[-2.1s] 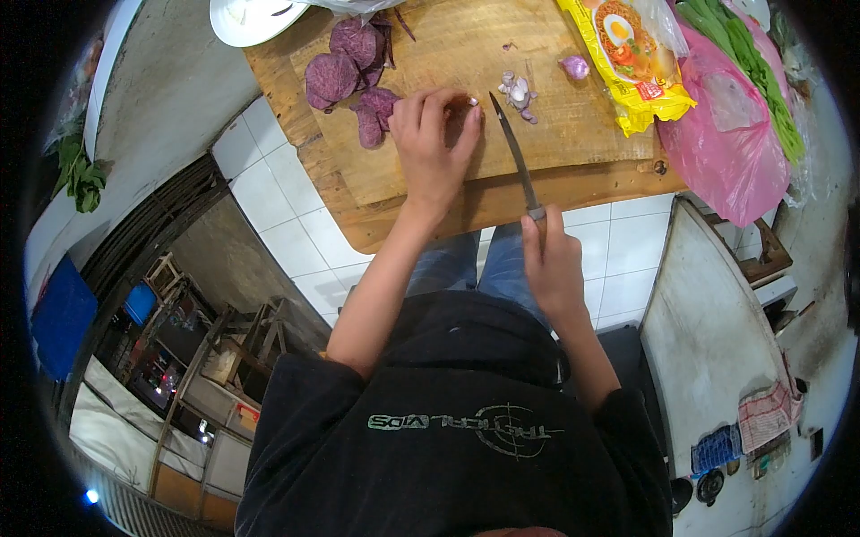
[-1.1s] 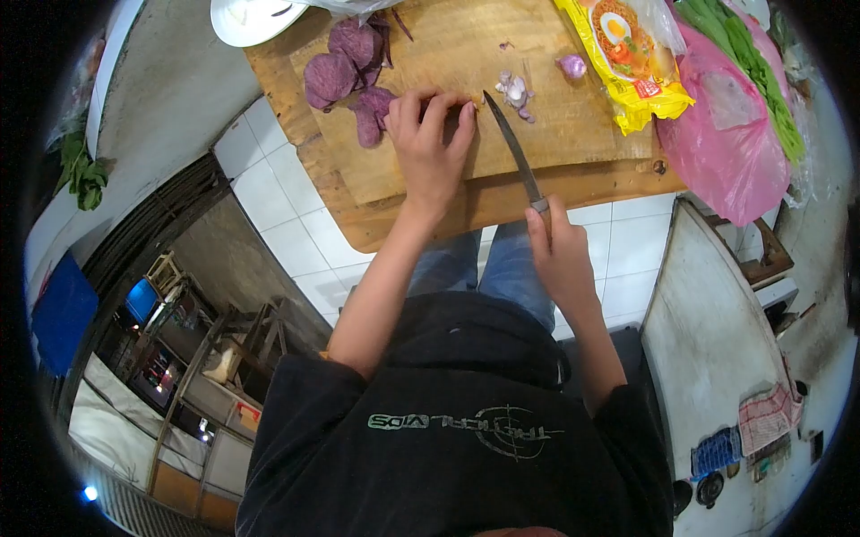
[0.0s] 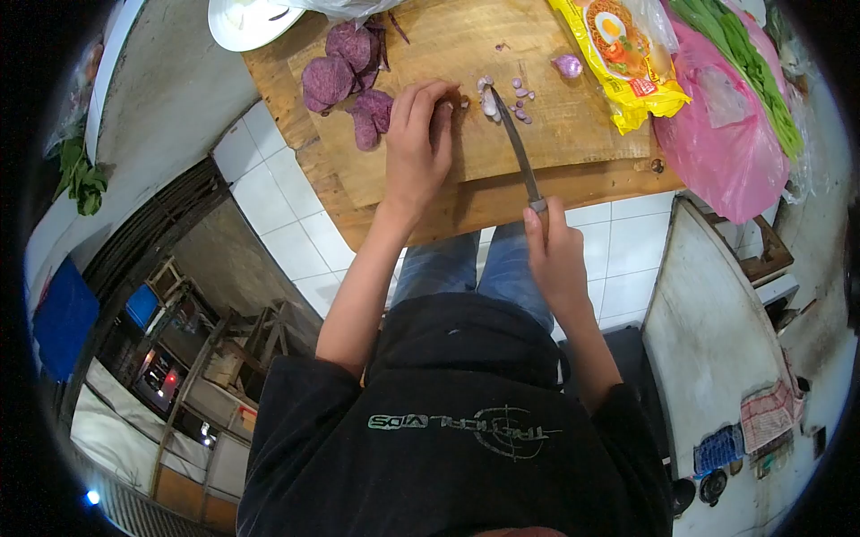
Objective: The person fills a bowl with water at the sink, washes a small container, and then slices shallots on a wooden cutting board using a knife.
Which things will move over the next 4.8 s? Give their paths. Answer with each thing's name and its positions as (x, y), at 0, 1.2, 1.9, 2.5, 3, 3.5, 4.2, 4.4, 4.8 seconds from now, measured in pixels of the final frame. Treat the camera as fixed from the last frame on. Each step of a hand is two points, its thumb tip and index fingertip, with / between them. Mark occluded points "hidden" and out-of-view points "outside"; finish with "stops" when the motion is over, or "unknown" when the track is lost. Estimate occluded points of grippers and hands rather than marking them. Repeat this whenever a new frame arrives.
kitchen knife: (523, 160) (512, 166) (543, 182) (551, 172) (571, 174) (557, 174) (553, 155) stops
chopped shallot pieces: (497, 103) (493, 124) (511, 128) (504, 135) (519, 135) (501, 138) (499, 127) stops
left hand: (449, 108)/(452, 88) (458, 135)/(451, 113) (468, 138)/(480, 105) (471, 146)/(488, 122) (482, 144)/(506, 117) (459, 140)/(477, 114) (463, 128)/(476, 101) (469, 127)/(491, 95) (460, 123)/(479, 91)
right hand: (526, 212)/(536, 212) (516, 216)/(538, 213) (544, 237)/(562, 238) (553, 224)/(571, 223) (575, 230)/(593, 225) (559, 231)/(576, 223) (555, 208)/(573, 206) (559, 215)/(575, 211) (560, 215)/(575, 210)

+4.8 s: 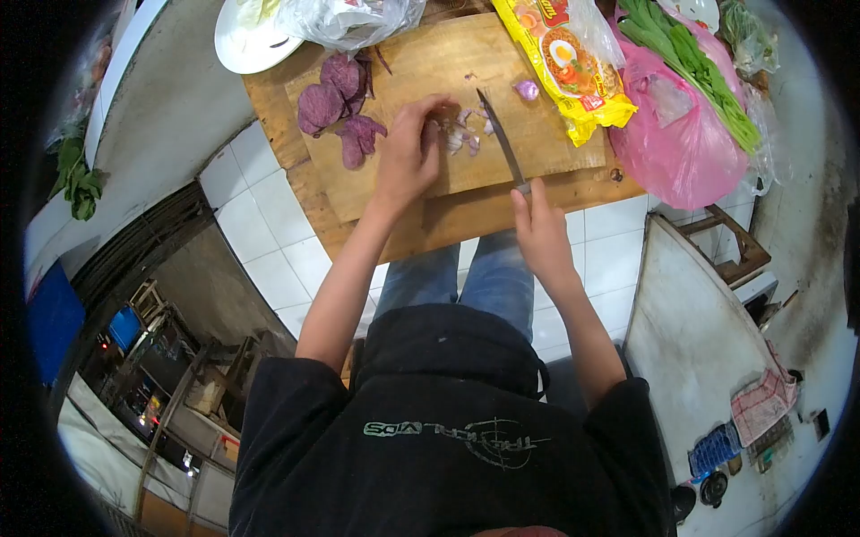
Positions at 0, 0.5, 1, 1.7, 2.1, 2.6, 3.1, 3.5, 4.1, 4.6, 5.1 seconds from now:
kitchen knife: (508, 150) (486, 168) (479, 161) (480, 154) (485, 154) (493, 156) (478, 135) (462, 129) (473, 130) (479, 130) (481, 134)
chopped shallot pieces: (465, 132) (458, 139) (452, 133) (456, 128) (450, 129) (446, 132) (445, 120) (436, 107) (438, 109) stops
left hand: (432, 125)/(445, 100) (438, 135)/(434, 109) (433, 127)/(419, 96) (434, 119)/(420, 89) (433, 122)/(422, 100) (432, 96)/(428, 81) (430, 106)/(422, 89) (418, 89)/(413, 79) (423, 94)/(419, 83) stops
right hand: (513, 195)/(527, 192) (496, 206)/(512, 203) (490, 205)/(508, 197) (489, 194)/(506, 191) (493, 197)/(509, 194) (499, 201)/(514, 198) (485, 180)/(502, 176) (471, 170)/(492, 163) (482, 168)/(500, 160) (487, 172)/(502, 167) (489, 176)/(506, 172)

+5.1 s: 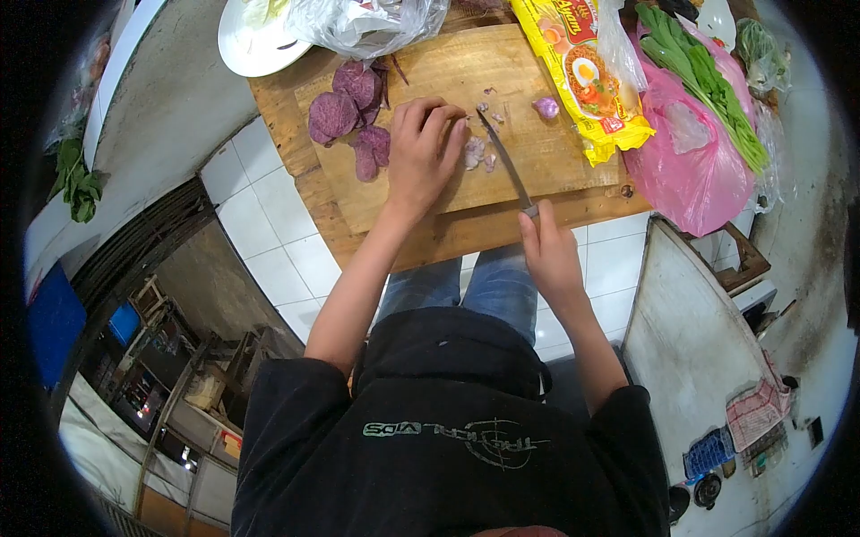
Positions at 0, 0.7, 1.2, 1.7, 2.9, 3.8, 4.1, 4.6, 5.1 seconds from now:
kitchen knife: (513, 172) (528, 161) (522, 163) (521, 185) (514, 188) (506, 186) (520, 188) (510, 179) (511, 173)
chopped shallot pieces: (478, 145) (485, 139) (485, 146) (485, 146) (489, 140) (487, 148) (494, 144) (488, 134) (497, 133)
left hand: (463, 126)/(459, 115) (459, 131)/(481, 101) (454, 128)/(465, 110) (457, 172)/(454, 155) (478, 156)/(474, 149) (479, 161)/(474, 155) (484, 155)/(479, 148) (478, 145)/(473, 138) (486, 143)/(482, 137)
right hand: (520, 217)/(536, 212) (533, 207)/(547, 202) (529, 208)/(546, 202) (537, 228)/(554, 219) (521, 232)/(537, 226) (515, 225)/(532, 220) (528, 230)/(542, 229) (520, 222)/(532, 221) (520, 212)/(536, 210)

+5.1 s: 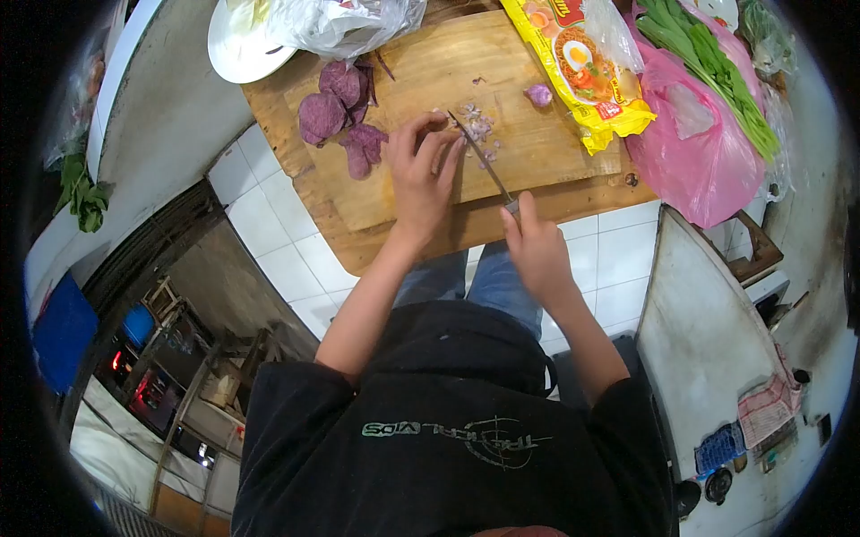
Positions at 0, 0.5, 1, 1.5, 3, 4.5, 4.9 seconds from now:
kitchen knife: (492, 172) (513, 175) (502, 171) (493, 170) (496, 166) (537, 265) (509, 271)
chopped shallot pieces: (470, 130) (479, 128) (473, 134) (467, 131) (466, 135) (477, 216) (462, 226)
left hand: (458, 142)/(454, 136) (443, 140)/(452, 120) (435, 150)/(440, 128) (436, 147)/(423, 126) (433, 155)/(418, 137) (429, 251)/(419, 235) (409, 278)/(396, 262)
right hand: (502, 213)/(520, 211) (523, 218)/(539, 216) (512, 216)/(529, 215) (502, 216)/(520, 213) (506, 207)/(527, 203) (540, 320)/(563, 304) (516, 324)/(543, 306)

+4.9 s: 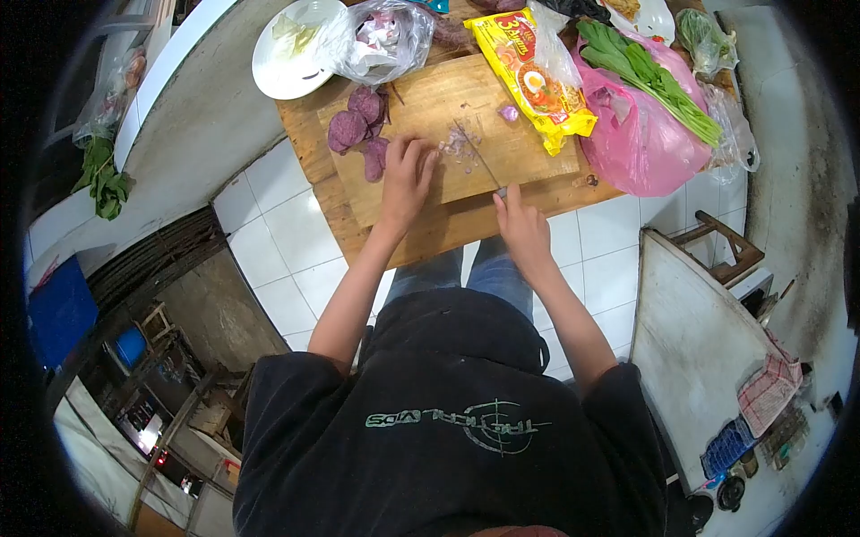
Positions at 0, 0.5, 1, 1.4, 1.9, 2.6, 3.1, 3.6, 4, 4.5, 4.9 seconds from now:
kitchen knife: (486, 166) (488, 181) (489, 193) (499, 182) (503, 176) (495, 153) (488, 180) (490, 180) (483, 186) (480, 191) (469, 214)
chopped shallot pieces: (460, 144) (456, 160) (453, 160) (464, 152) (467, 147) (457, 151) (453, 151) (458, 149) (457, 158) (453, 169) (444, 186)
left hand: (434, 156)/(428, 147) (429, 171)/(426, 164) (434, 154)/(437, 148) (458, 158)/(465, 156) (449, 155)/(453, 146) (431, 146)/(432, 126) (429, 153)/(421, 142) (436, 154)/(439, 132) (432, 162)/(433, 143) (429, 172)/(425, 151) (418, 198)/(411, 172)
right hand: (495, 199)/(511, 193) (498, 216)/(514, 211) (508, 223)/(504, 247) (515, 215)/(510, 238) (509, 208)/(521, 207) (506, 188)/(521, 182) (502, 212)/(518, 208) (498, 212)/(513, 211) (491, 217)/(510, 215) (487, 221)/(505, 217) (478, 246)/(496, 238)

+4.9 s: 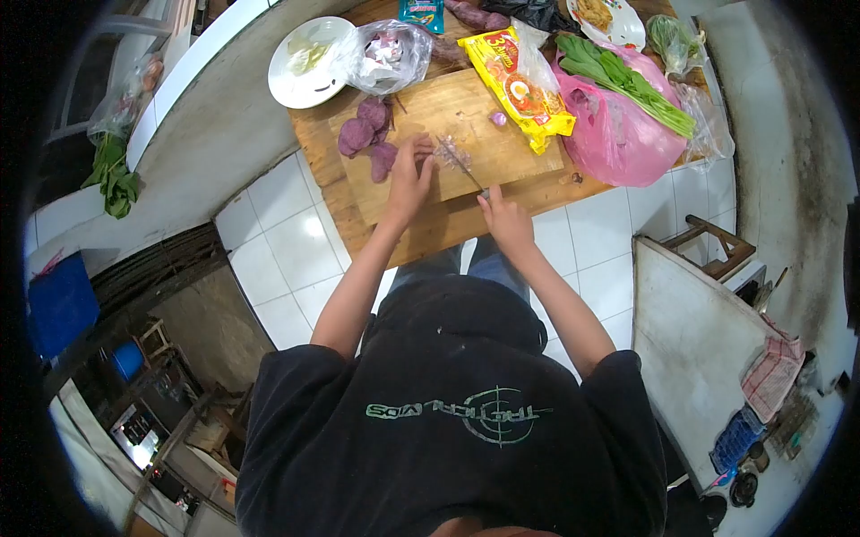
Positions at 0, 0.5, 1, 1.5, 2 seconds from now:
kitchen knife: (470, 175) (483, 189) (501, 198) (524, 168) (515, 154)
chopped shallot pieces: (450, 153) (452, 171) (464, 170) (472, 152) (472, 152)
left hand: (430, 158)/(426, 136) (478, 199)/(435, 144) (469, 146)/(446, 114) (456, 136)/(452, 125) (452, 131)/(445, 115)
right hand: (479, 199)/(493, 195) (493, 216)/(486, 237) (515, 226)/(509, 246) (534, 204)/(548, 200) (529, 193)/(542, 184)

